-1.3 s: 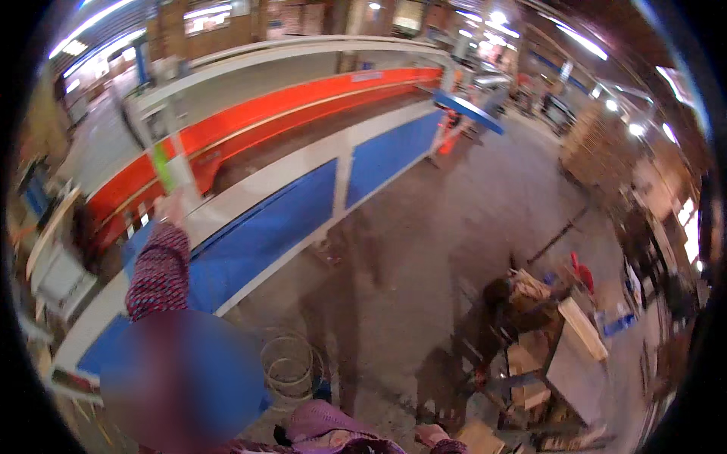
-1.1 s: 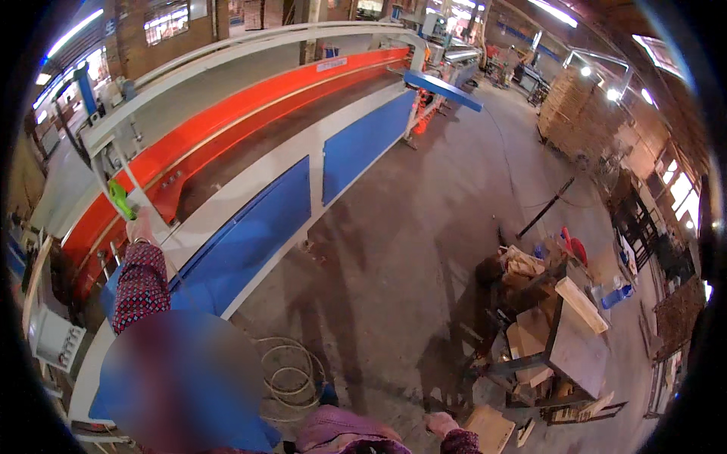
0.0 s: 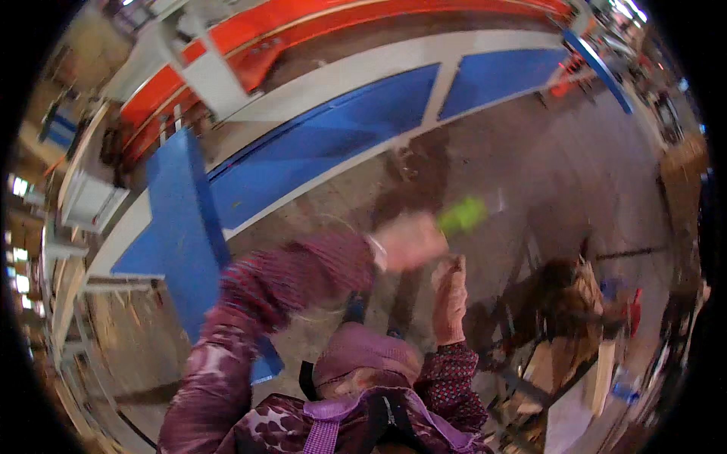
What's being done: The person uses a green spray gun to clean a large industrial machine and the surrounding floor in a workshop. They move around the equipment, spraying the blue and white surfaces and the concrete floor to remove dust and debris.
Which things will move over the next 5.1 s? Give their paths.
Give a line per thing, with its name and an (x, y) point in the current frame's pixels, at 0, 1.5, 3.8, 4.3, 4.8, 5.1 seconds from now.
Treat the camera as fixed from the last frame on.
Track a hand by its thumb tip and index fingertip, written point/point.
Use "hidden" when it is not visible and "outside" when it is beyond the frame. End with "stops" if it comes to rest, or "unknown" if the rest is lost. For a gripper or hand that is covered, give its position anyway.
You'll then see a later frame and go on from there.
green air spray gun: (460, 217) (156, 319) (116, 387) (147, 349) (140, 310) (127, 297)
clear air hose: (329, 267) (353, 344) (197, 359) (226, 367) (207, 339) (201, 333)
left hand: (426, 248)/(428, 245) (235, 439)/(230, 435) (183, 424)/(183, 421) (175, 419)/(174, 418) (184, 396)/(186, 396) (167, 393)/(172, 393)
right hand: (455, 281)/(446, 277) (147, 335)/(166, 337) (114, 391)/(114, 381) (145, 356)/(148, 345) (140, 315)/(141, 308) (128, 305)/(130, 297)

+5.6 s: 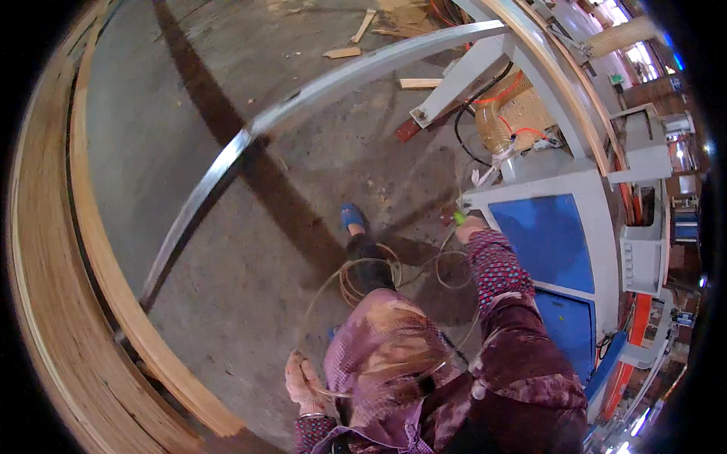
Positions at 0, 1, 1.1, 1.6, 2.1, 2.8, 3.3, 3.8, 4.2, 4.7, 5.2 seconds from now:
green air spray gun: (459, 218) (304, 393) (288, 408) (182, 412) (112, 327) (81, 234) (75, 168) (81, 121) (118, 85) (150, 38) outside
clear air hose: (426, 375) (367, 442) outside outside (163, 440) (73, 336) (46, 254) (38, 183) (54, 145) (76, 96) (114, 51)
left hand: (303, 363)/(300, 356) outside/(307, 448) outside outside (127, 438)/(130, 431) (41, 309)/(43, 303) (30, 233)/(34, 230) (39, 135)/(43, 129) (63, 101)/(67, 99) (77, 79)/(82, 74) (85, 76)/(90, 76)
right hand: (458, 226)/(462, 227) (310, 400)/(315, 386) (294, 415)/(298, 401) (188, 420)/(192, 408) (115, 339)/(122, 328) (79, 245)/(89, 241) (70, 176)/(79, 175) (76, 129)/(82, 133) (111, 92)/(118, 94) (143, 43)/(148, 45) (179, 3)/(185, 4)

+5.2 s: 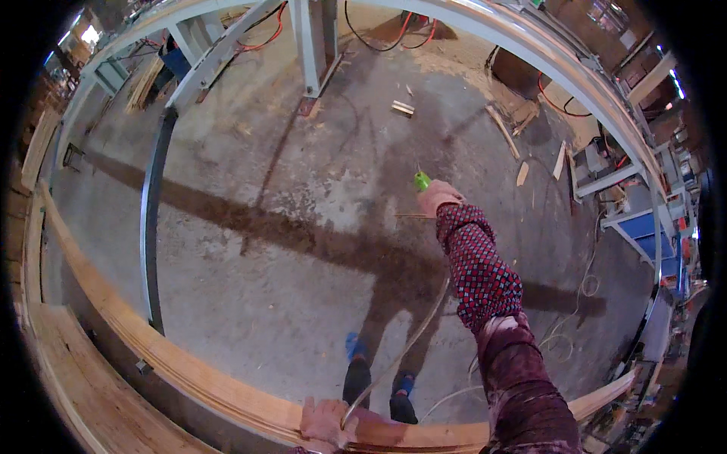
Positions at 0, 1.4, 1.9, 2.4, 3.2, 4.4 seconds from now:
green air spray gun: (421, 182) (470, 183) (507, 242) (548, 296) (363, 358) (96, 151)
clear air hose: (406, 347) (485, 384) (504, 421) (515, 444) (466, 446) (128, 368)
left hand: (355, 420)/(344, 409) (375, 354)/(373, 352) (393, 336)/(389, 331) (442, 404)/(439, 396) outside/(391, 446) (118, 401)/(111, 386)
right hand: (426, 196)/(434, 196) (473, 193)/(478, 193) (511, 253)/(512, 254) (551, 308)/(553, 306) (375, 366)/(383, 357) (93, 169)/(111, 153)

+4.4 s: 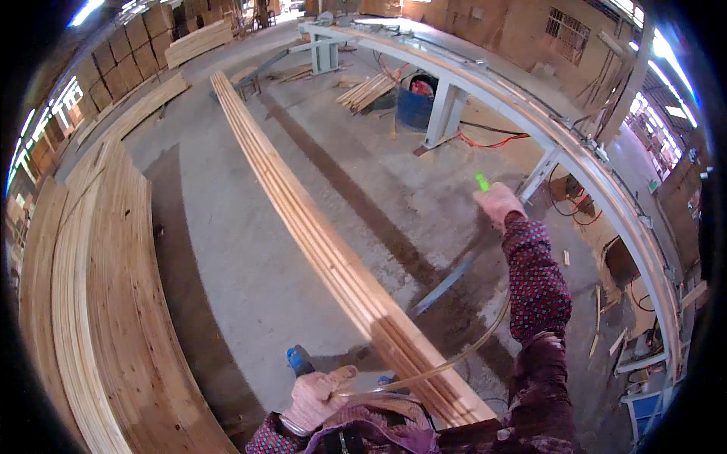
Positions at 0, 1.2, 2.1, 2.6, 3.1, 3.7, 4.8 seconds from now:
green air spray gun: (483, 183) (397, 186) (393, 150) (407, 136) (340, 129) (338, 95) (276, 80)
clear air hose: (445, 365) (280, 232) (283, 162) (290, 148) (271, 142) (265, 121) (222, 100)
left hand: (346, 392)/(348, 372) (217, 184)/(222, 174) (248, 139)/(258, 136) (269, 136)/(275, 139) (251, 130)/(255, 129) (233, 118)/(239, 118) (199, 95)/(203, 94)
right hand: (478, 194)/(490, 198) (389, 190)/(396, 196) (385, 152)/(393, 160) (398, 138)/(406, 144) (339, 132)/(344, 137) (335, 97)/(340, 100) (271, 82)/(276, 86)

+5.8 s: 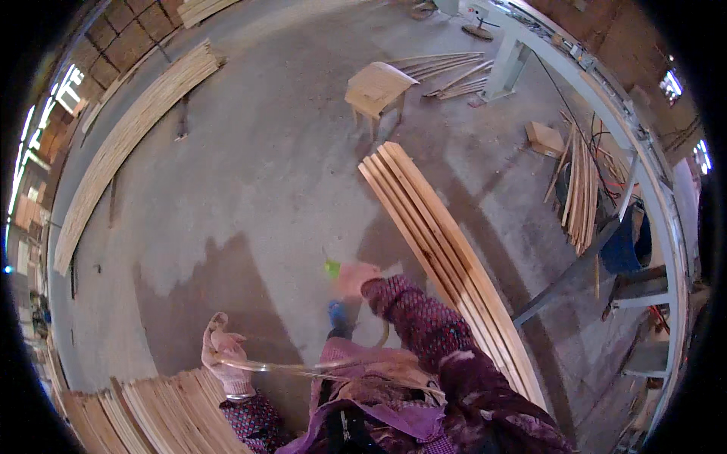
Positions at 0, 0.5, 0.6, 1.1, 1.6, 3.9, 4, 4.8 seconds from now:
green air spray gun: (333, 269) (371, 147) (391, 137) (482, 120) (556, 75) (549, 108) (545, 115) (536, 138)
clear air hose: (318, 372) (345, 214) (362, 199) (452, 187) (500, 179) (534, 172) (533, 180) (521, 212)
left hand: (215, 334)/(217, 316) (293, 217)/(301, 208) (315, 210)/(321, 202) (429, 200)/(423, 210) (491, 209)/(492, 221) (522, 201)/(518, 215) (522, 206)/(516, 219) (513, 228)/(511, 250)
right hand: (342, 279)/(348, 278) (376, 157)/(382, 158) (390, 147)/(396, 149) (479, 128)/(484, 132) (547, 77)/(553, 89) (541, 115)/(544, 118) (535, 123)/(540, 126) (528, 143)/(538, 150)

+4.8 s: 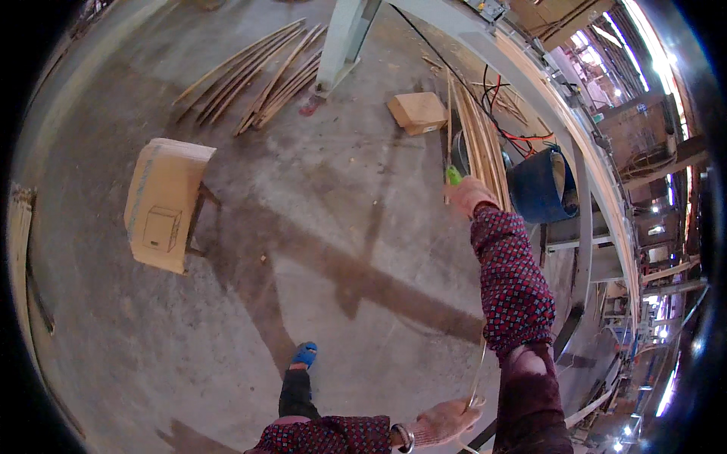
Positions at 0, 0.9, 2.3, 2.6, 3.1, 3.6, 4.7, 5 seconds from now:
green air spray gun: (453, 176) (458, 188) (411, 386) (495, 413) outside outside outside outside
clear air hose: (480, 363) (480, 387) outside outside outside (581, 446) outside outside
left hand: (481, 409)/(479, 406) (478, 430)/(471, 432) outside outside outside outside outside outside
right hand: (445, 192)/(458, 192) (453, 196)/(463, 205) (415, 402)/(420, 391) (487, 428)/(489, 421) outside outside outside outside

